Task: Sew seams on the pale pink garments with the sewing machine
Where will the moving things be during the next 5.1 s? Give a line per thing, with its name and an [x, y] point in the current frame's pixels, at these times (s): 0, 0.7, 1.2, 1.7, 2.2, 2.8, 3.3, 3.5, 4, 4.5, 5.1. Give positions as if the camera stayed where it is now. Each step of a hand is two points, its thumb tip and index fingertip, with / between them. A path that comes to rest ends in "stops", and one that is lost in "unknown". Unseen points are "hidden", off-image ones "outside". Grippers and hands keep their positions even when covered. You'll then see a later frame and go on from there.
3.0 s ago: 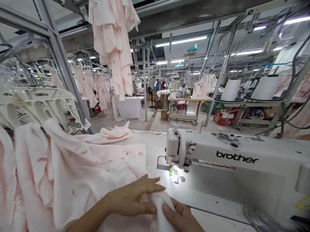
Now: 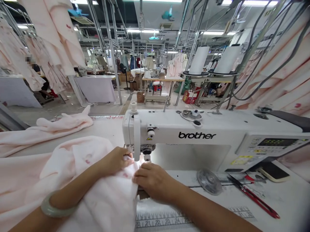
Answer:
pale pink fleece garment: [85, 180] [80, 175] [79, 176] [77, 178] [79, 178] [77, 177] [75, 177] [76, 183] [77, 183] [78, 180] [78, 178]
left hand: [132, 160]/[129, 164] [130, 167]/[126, 172] [129, 166]/[130, 167] [130, 166]/[130, 168] [129, 166]/[129, 166] [131, 156]/[132, 159] unknown
right hand: [135, 185]/[135, 185] [137, 183]/[133, 177] [138, 182]/[133, 177] [138, 182]/[136, 180] [137, 181]/[137, 180] [139, 173]/[138, 172] [139, 183]/[146, 179] [136, 212]/[145, 206] [129, 231]/[136, 228] [129, 221]/[140, 219] [134, 214]/[139, 216]

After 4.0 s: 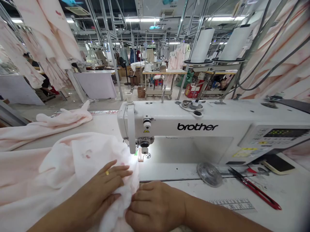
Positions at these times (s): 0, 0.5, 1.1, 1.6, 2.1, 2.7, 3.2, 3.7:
pale pink fleece garment: [74, 175] [75, 173] [75, 171] [76, 169] [76, 170] [80, 169] [80, 169] [74, 170]
left hand: [114, 191]/[127, 182] [122, 186]/[138, 176] [124, 194]/[135, 173] [124, 154]/[125, 160] [126, 162]/[130, 165] [125, 176]/[134, 177] [125, 177]/[136, 174] [122, 178]/[137, 172]
right hand: [127, 220]/[134, 217] [128, 211]/[139, 209] [133, 204]/[138, 206] [136, 174]/[134, 173] [141, 174]/[126, 172] [140, 192]/[142, 192] [141, 193]/[144, 195] [139, 172]/[138, 168]

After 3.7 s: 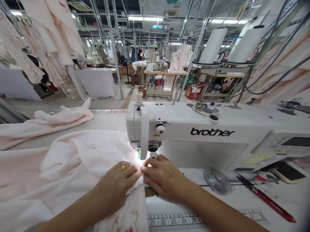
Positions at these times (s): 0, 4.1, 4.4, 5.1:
pale pink fleece garment: [75, 174] [44, 218] [39, 213] [67, 174]
right hand: [144, 177]/[143, 172] outside outside outside

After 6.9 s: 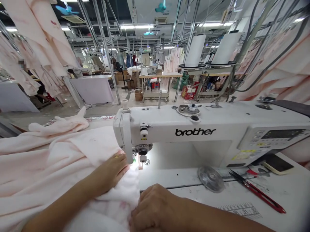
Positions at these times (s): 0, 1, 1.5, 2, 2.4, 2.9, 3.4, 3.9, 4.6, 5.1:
pale pink fleece garment: [70, 168] [62, 176] [51, 183] [58, 182] [63, 176] [68, 168] [68, 169] [63, 171] [68, 167] [72, 166]
left hand: [127, 167]/[129, 169] [110, 185]/[106, 186] [110, 184]/[94, 198] [117, 187]/[128, 177] [125, 179]/[137, 171] [127, 160]/[127, 165] [125, 170]/[132, 166] [123, 169]/[117, 182] [128, 170]/[123, 176] [126, 179]/[133, 176]
right hand: outside [133, 212]/[140, 217] [137, 207]/[143, 213] unknown

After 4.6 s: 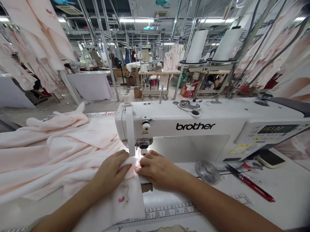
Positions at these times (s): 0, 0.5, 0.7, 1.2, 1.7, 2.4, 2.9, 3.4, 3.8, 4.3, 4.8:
left hand: [129, 163]/[124, 169] [126, 173]/[133, 169] [126, 176]/[135, 174] [126, 179]/[137, 176] [125, 170]/[136, 170] [126, 164]/[131, 165] [125, 173]/[134, 170] [125, 169]/[136, 162] [122, 165]/[133, 161] [123, 179]/[131, 179] [126, 176]/[134, 175]
right hand: [143, 173]/[138, 173] [143, 172]/[141, 174] [143, 172]/[142, 175] [142, 175]/[135, 171] [140, 167]/[137, 164] [138, 181]/[136, 175] [138, 177]/[138, 175] [140, 172]/[134, 162] [139, 192]/[132, 188] [139, 204]/[136, 201] [141, 208]/[141, 202]

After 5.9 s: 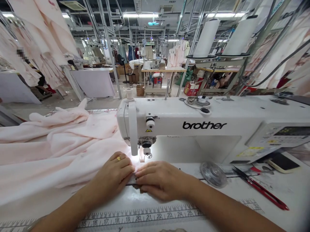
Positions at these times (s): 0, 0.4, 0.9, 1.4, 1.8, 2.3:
left hand: [133, 170]/[135, 175] [131, 171]/[133, 175] [135, 173]/[138, 178] [132, 175]/[140, 174] [129, 166]/[141, 159] [125, 164]/[138, 155]
right hand: [142, 189]/[136, 188] [143, 178]/[141, 179] [144, 179]/[144, 179] [143, 178]/[136, 175] [140, 176]/[136, 162] [138, 177]/[140, 158]

